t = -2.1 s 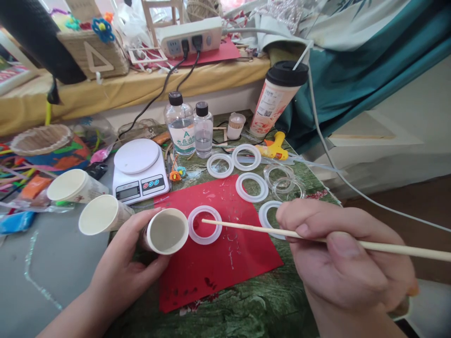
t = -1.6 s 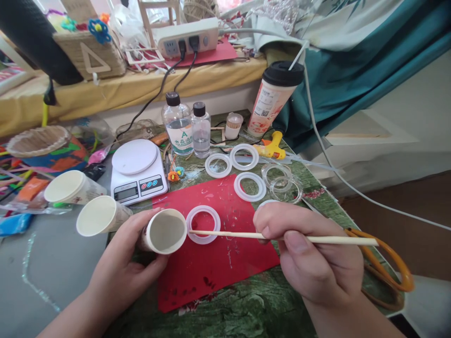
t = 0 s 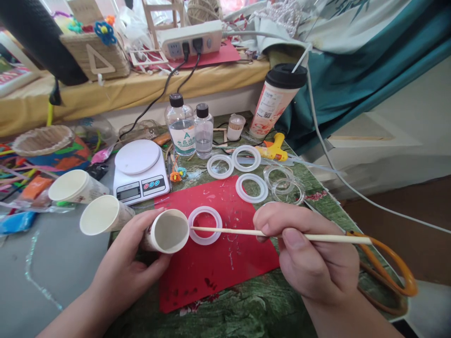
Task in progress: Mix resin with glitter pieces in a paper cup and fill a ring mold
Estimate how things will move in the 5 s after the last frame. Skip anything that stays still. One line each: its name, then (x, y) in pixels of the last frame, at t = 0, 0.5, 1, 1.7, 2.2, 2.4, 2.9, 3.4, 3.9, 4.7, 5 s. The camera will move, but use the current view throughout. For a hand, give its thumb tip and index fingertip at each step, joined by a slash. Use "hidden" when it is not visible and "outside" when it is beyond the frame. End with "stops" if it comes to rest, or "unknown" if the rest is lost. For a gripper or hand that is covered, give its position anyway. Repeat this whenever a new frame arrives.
long wooden stick: (271, 235) (264, 231) (258, 229) (267, 224) (272, 229) (267, 229) (264, 222) (261, 215) (256, 211) stops

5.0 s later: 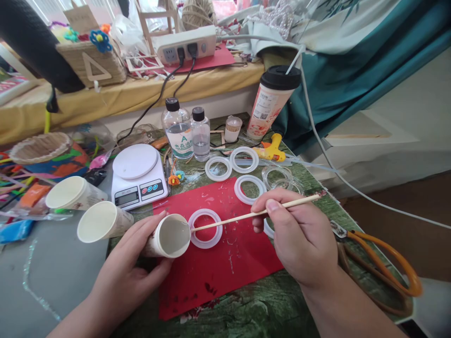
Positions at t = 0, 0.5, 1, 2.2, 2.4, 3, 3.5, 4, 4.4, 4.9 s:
long wooden stick: (255, 215) (255, 215) (261, 221) (273, 237) (278, 237) (291, 233) (302, 227) (316, 218) (306, 216) (300, 215)
right hand: (265, 199)/(252, 213) (265, 200)/(251, 214) (270, 210)/(256, 220) (289, 222)/(274, 238) (291, 222)/(276, 239) (301, 217)/(287, 234) (315, 211)/(305, 226) (325, 206)/(313, 217) (315, 204)/(302, 213) (309, 205)/(297, 214)

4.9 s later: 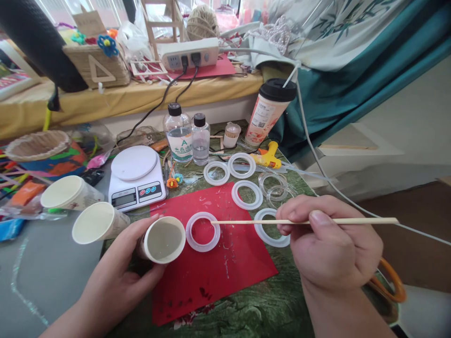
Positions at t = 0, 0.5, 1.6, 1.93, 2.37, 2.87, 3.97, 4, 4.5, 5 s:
long wooden stick: (295, 222) (292, 222) (262, 229) (269, 234) (252, 241) (249, 234) (245, 245) (245, 246) (266, 232) (243, 244)
translucent silicone ring mold: (203, 232) (203, 232) (203, 232) (203, 232) (196, 237) (193, 237) (190, 239) (190, 239) (191, 231) (188, 242)
right hand: (303, 212)/(292, 220) (301, 211)/(289, 220) (278, 224)/(260, 230) (284, 226)/(265, 235) (265, 236)/(251, 244) (257, 233)/(243, 236) unknown

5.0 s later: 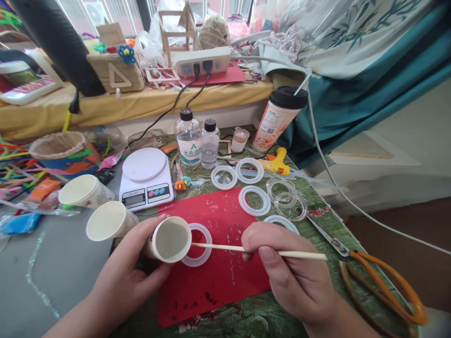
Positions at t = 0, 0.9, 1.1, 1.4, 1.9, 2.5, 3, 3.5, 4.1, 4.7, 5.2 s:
long wooden stick: (254, 250) (261, 241) (263, 239) (277, 240) (261, 251) (275, 235) hidden hidden (267, 244) (259, 230) (254, 223)
translucent silicone ring mold: (195, 244) (196, 239) (196, 238) (202, 232) (199, 237) (201, 226) hidden hidden (203, 232) stops

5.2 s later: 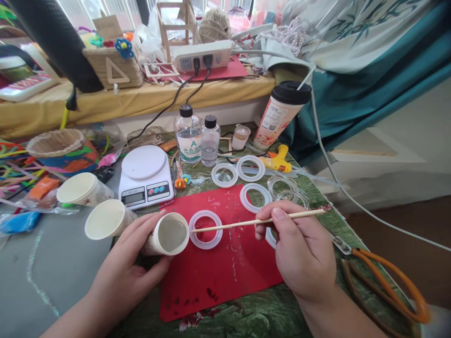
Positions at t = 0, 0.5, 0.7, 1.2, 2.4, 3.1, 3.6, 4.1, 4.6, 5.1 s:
long wooden stick: (256, 222) (257, 222) (257, 222) (258, 221) (259, 222) (266, 229) (266, 229) (264, 230) (264, 225) (264, 223)
right hand: (273, 205)/(258, 219) (273, 206)/(257, 219) (272, 206)/(256, 219) (273, 207)/(258, 220) (273, 207)/(255, 217) (286, 216)/(270, 227) (284, 217)/(268, 226) (282, 218)/(266, 229) (284, 210)/(266, 221) (282, 206)/(265, 218)

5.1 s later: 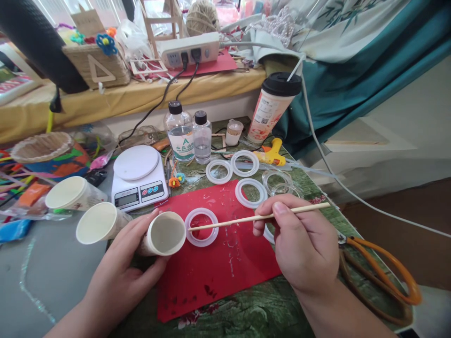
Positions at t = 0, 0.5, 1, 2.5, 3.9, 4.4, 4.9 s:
long wooden stick: (256, 218) (257, 217) (258, 218) (257, 218) (260, 223) (265, 223) (263, 225)
right hand: (274, 200)/(257, 213) (274, 200)/(258, 213) (274, 200)/(257, 214) (273, 200)/(257, 214) (276, 207)/(260, 219) (283, 209)/(267, 220) (279, 211)/(263, 224)

